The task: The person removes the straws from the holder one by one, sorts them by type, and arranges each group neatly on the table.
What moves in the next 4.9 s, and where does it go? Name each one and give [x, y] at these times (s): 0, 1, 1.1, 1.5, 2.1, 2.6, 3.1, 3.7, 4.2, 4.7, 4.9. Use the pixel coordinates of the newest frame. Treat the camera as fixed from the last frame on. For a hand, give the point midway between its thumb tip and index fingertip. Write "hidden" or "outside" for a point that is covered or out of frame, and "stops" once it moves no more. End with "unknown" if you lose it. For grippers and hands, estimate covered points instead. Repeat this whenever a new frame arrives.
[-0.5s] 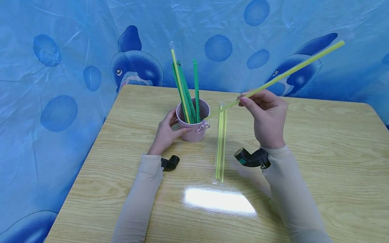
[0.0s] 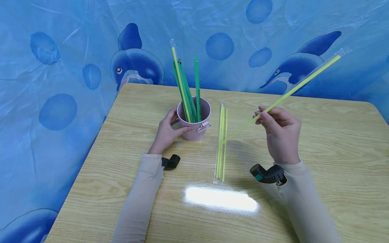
yellow straw in clear wrapper: [279, 101] [241, 137] [240, 137] [239, 132] [235, 135] [230, 142] [228, 142] stops
right hand: [264, 111] [242, 137] [241, 137] [240, 132] [237, 134] [232, 142] [230, 143] [226, 141] [227, 142] [230, 139] [231, 138]

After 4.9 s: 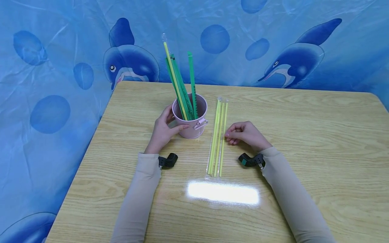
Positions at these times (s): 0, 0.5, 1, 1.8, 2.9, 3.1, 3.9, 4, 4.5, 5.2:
yellow straw in clear wrapper: [176, 81] [176, 81] [176, 81] [176, 81] [176, 81] [172, 83] [170, 84] [170, 84] [178, 80] [195, 69]
right hand: [229, 135] [229, 130] [228, 120] [208, 99] [183, 94] [181, 97] [178, 102] [179, 102] [182, 99] [190, 91]

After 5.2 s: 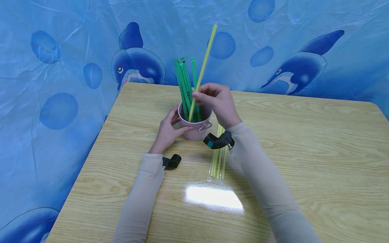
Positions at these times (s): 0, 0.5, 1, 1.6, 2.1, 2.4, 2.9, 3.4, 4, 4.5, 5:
yellow straw in clear wrapper: [202, 74] [218, 72] [236, 78] [243, 102] [258, 108] [260, 113] [243, 129] [234, 139] [232, 137] stops
right hand: [197, 94] [211, 90] [226, 95] [237, 104] [259, 108] [260, 112] [244, 131] [235, 140] stops

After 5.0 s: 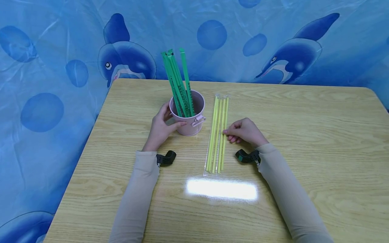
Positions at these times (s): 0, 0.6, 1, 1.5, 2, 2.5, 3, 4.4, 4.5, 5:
green wrapped straw: [187, 81] [187, 81] [187, 81] [187, 81] [187, 81] [187, 81] [187, 81] [188, 83] [190, 82] [201, 75]
right hand: [228, 134] [225, 133] [224, 133] [226, 131] [227, 128] [230, 118] [221, 104] [190, 84] [192, 83] [202, 78]

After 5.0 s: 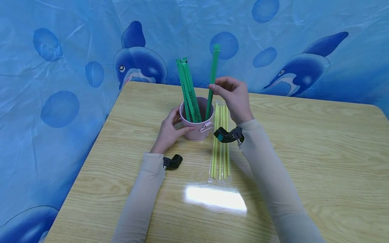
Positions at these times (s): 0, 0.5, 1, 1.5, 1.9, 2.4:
green wrapped straw: [213, 82] [234, 80] [263, 91] [280, 96] [289, 106] [284, 118]
right hand: [214, 85] [233, 83] [264, 89] [282, 94] [292, 103] [289, 112]

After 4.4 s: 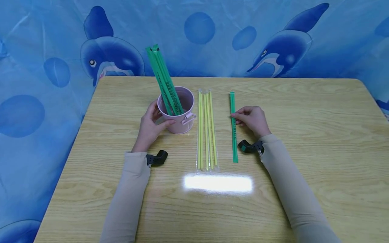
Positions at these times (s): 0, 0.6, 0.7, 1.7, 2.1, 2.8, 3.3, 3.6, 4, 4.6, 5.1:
right hand: [236, 115] [236, 115] [236, 115] [237, 116] [237, 114] [238, 114] [239, 106] [229, 101] [215, 91] [203, 87] [185, 80]

